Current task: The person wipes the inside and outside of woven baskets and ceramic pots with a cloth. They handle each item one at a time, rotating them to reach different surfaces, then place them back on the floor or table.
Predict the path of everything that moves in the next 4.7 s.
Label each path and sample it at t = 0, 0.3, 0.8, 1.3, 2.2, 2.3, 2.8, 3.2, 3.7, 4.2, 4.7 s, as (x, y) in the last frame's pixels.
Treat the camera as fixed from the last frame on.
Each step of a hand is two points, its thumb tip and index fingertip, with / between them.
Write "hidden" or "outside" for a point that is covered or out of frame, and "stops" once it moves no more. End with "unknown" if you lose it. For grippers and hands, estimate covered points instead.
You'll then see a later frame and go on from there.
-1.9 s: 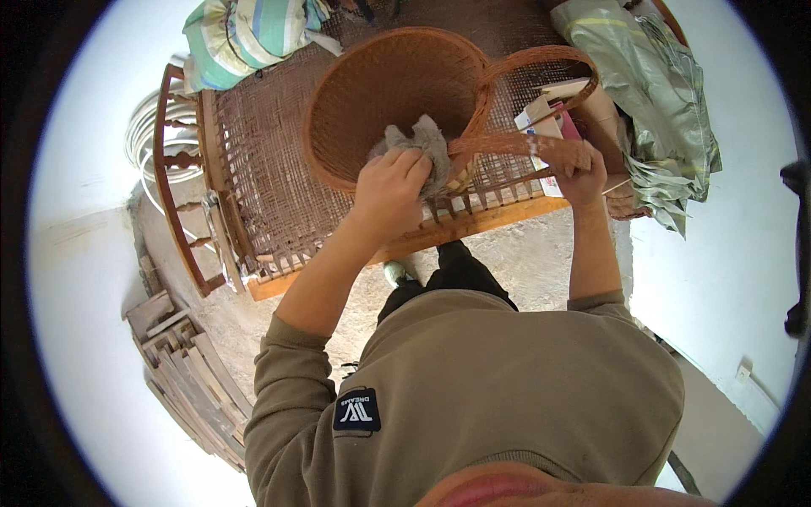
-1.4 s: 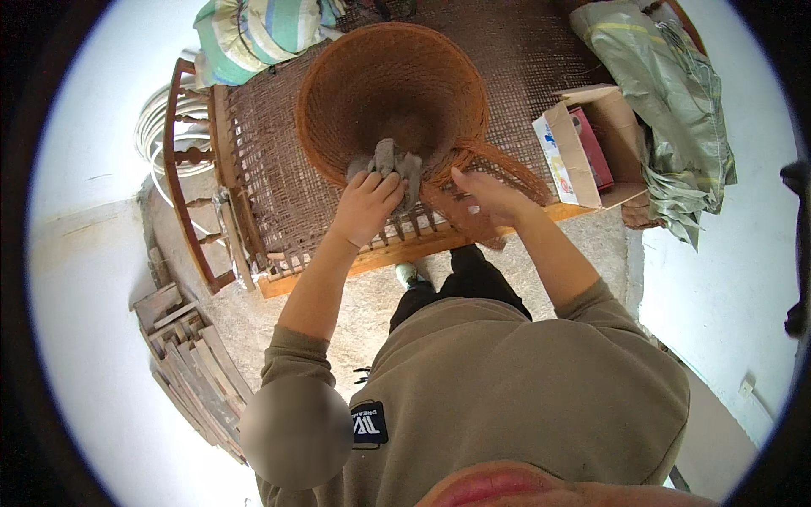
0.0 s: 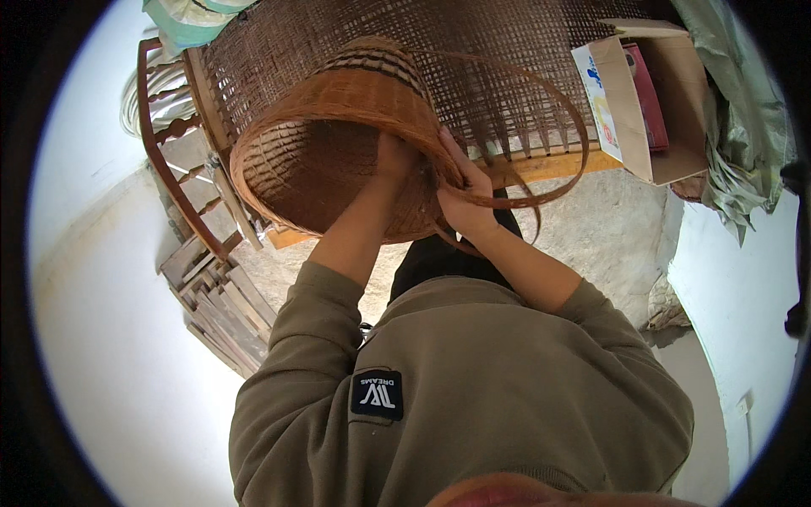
gray cloth: (375, 122) (400, 139) (382, 92) (436, 97) (420, 127) (426, 85) (386, 59) (419, 136) (403, 38) (398, 33) (343, 42)
small orange woven basket with woven straps: (348, 142) (357, 145) (358, 141) (363, 130) (371, 119) (368, 125) (368, 111) (375, 97) (365, 94) (362, 89) (352, 97)
left hand: (425, 137)/(410, 114) (406, 151)/(409, 128) (402, 109)/(401, 91) (434, 116)/(430, 89) (415, 146)/(414, 130) (427, 95)/(420, 84) (396, 72)/(389, 61) (396, 146)/(400, 138) (423, 54)/(423, 37) (420, 60)/(417, 46) (304, 71)/(312, 63)
right hand: (441, 176)/(442, 133) (453, 161)/(458, 120) (464, 163)/(461, 140) (473, 159)/(469, 130) (476, 152)/(476, 129) (472, 161)/(470, 138) (469, 155)/(473, 129) (474, 143)/(478, 118) (466, 143)/(465, 121) (466, 127)/(470, 99) (455, 115)/(453, 75)

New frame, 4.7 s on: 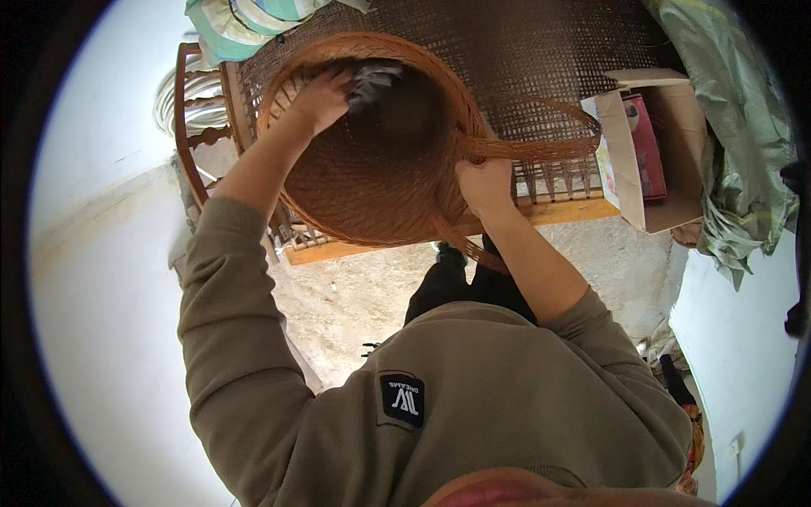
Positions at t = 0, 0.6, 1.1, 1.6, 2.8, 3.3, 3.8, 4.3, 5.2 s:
gray cloth: (370, 84) (406, 202) (205, 320) (289, 344) (310, 226) (327, 239) (315, 237) (371, 212) (318, 262)
small orange woven basket with woven straps: (374, 139) (355, 143) (368, 90) (356, 97) (304, 143) (305, 113) (305, 104) (322, 136) (301, 178)
left hand: (334, 107)/(342, 100) (382, 215)/(390, 196) (200, 362)/(195, 333) (267, 349)/(275, 351) (308, 245)/(315, 243) (317, 258)/(330, 252) (317, 249)/(321, 238) (377, 232)/(365, 215) (319, 273)/(308, 259)
right hand: (463, 164)/(464, 126) (446, 139)/(450, 110) (434, 92)/(454, 83) (450, 166)/(456, 178) (286, 195)/(279, 195) (275, 155)/(266, 170) (264, 127)/(261, 146) (291, 125)/(277, 172) (332, 231)/(336, 259)

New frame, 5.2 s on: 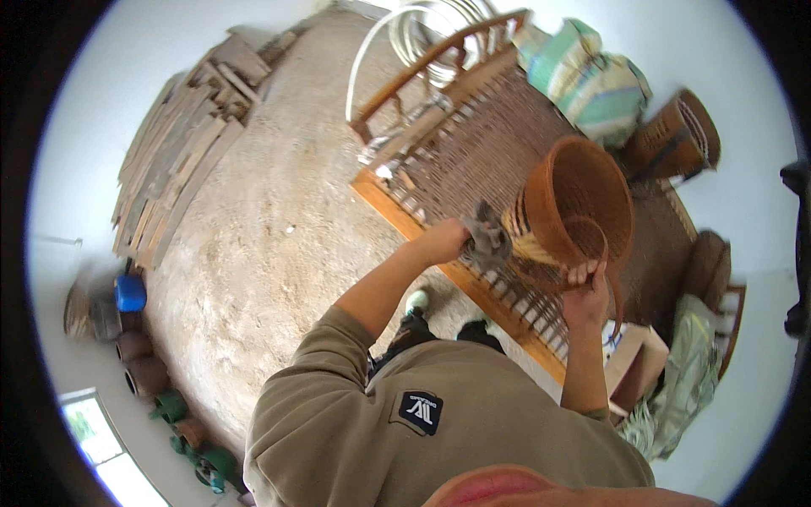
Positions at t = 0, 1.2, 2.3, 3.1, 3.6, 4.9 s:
gray cloth: (485, 238) (274, 252) (226, 265) (277, 188) (355, 254) (437, 198)
small orange woven basket with woven straps: (570, 209) (563, 212) (550, 214) (561, 217) stops
left hand: (466, 241)/(482, 227) (219, 258)/(226, 259) (189, 265)/(195, 261) (165, 139)/(181, 121) (311, 232)/(323, 237) (353, 117)/(396, 123)
right hand: (606, 264)/(591, 273) (485, 234)/(472, 234) (475, 293)/(476, 294) (327, 197)/(332, 189) (347, 238)/(357, 210) (586, 236)/(611, 226)

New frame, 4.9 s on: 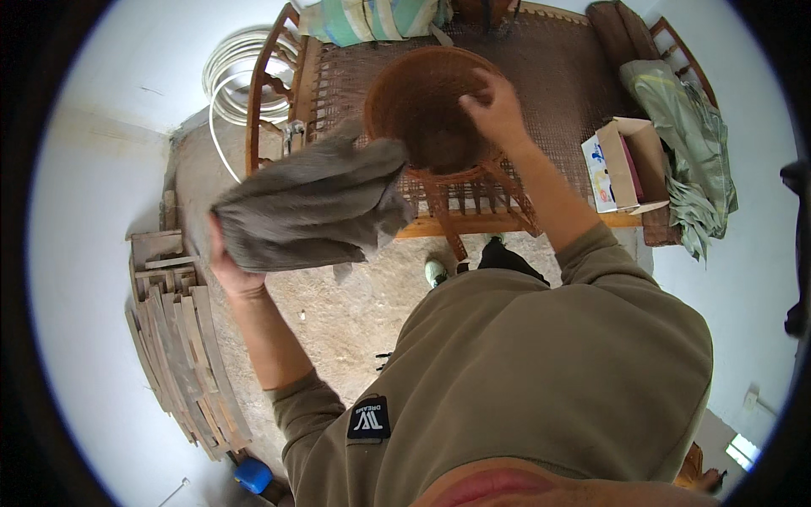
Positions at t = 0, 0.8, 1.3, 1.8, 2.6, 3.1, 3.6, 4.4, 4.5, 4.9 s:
gray cloth: (314, 207) (383, 156) (349, 163) (329, 253) (425, 241) (439, 220) (439, 216) (456, 254) (454, 264) (415, 260)
small orange woven basket with woven straps: (437, 114) (439, 121) (444, 120) (548, 71) (574, 0) (567, 1) (568, 1) outside stops
large open-weave basket with dark straps: (482, 14) (482, 14) (482, 14) (482, 14) (482, 14) (482, 14) (482, 14) outside outside outside
left hand: (213, 223)/(240, 195) (373, 145)/(356, 142) (297, 155)/(314, 139) (287, 235)/(305, 222) (381, 223)/(395, 225) (400, 204)/(411, 211) (400, 198)/(411, 204) (411, 253)/(420, 252) (411, 262)/(421, 259) (377, 259)/(394, 244)
right hand: (466, 108)/(478, 80) (498, 132)/(502, 117) (495, 153)/(495, 151) (588, 125)/(594, 132) (601, 11)/(613, 26) (585, 4)/(596, 15) (586, 5)/(590, 11) outside outside (527, 16)/(528, 2)

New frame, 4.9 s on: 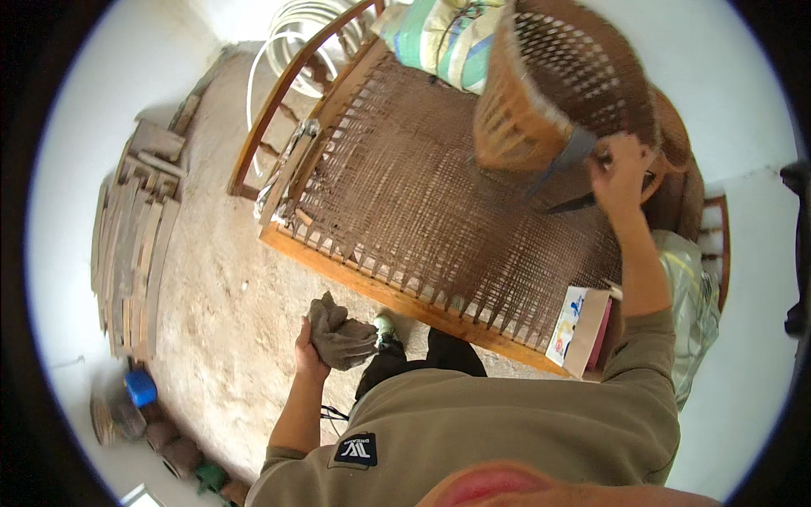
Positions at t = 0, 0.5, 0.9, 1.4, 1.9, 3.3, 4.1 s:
gray cloth: (340, 335) (317, 301) (426, 287) (321, 217) (439, 307) (518, 195) (356, 166)
large open-weave basket with dark straps: (564, 89) (419, 206) (420, 195) (458, 208) (438, 215) (446, 244) (442, 238)
left hand: (306, 318)/(330, 309) (307, 342)/(317, 310) (406, 294)/(406, 286) (295, 208)/(303, 192) (407, 318)/(441, 296) (485, 181)/(527, 175) (345, 124)/(346, 93)
right hand: (589, 160)/(600, 147) (465, 287)/(458, 276) (464, 285)/(460, 267) (509, 286)/(524, 278) (499, 297)/(509, 286) (494, 317)/(503, 303) (501, 315)/(511, 306)

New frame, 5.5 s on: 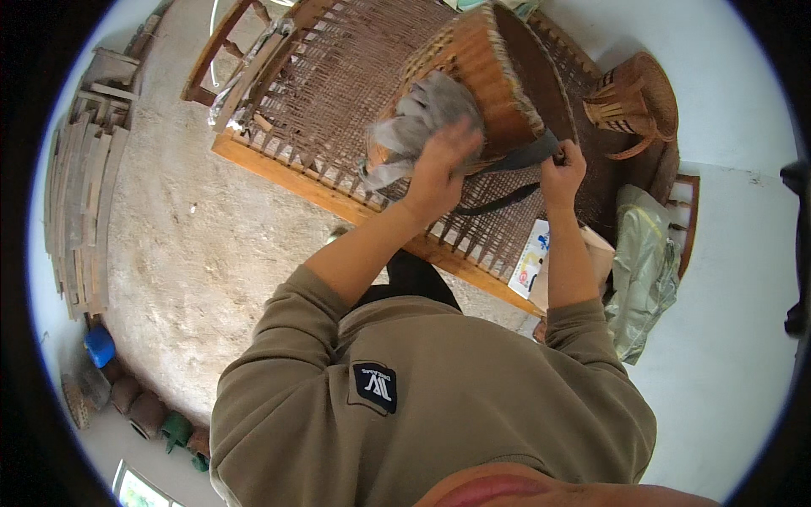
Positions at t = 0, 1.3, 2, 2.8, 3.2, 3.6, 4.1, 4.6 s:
gray cloth: (416, 124) (373, 155) (510, 84) (292, 104) (222, 108) (191, 173) (437, 141) (450, 111)
large open-weave basket with dark straps: (482, 95) (488, 151) (507, 154) (504, 177) (486, 190) (489, 171) (498, 159) (489, 175)
left hand: (447, 168)/(470, 139) (374, 144)/(376, 130) (493, 76)/(492, 73) (277, 62)/(296, 66) (180, 98)/(194, 93) (176, 131)/(183, 137) (423, 165)/(429, 135) (474, 94)/(478, 82)
right hand: (542, 143)/(553, 156) (547, 232)/(551, 223) (528, 242)/(536, 246) (549, 217)/(556, 228) (556, 214)/(552, 232) (535, 226)/(538, 234) (488, 224)/(507, 245) (479, 259)/(497, 279)

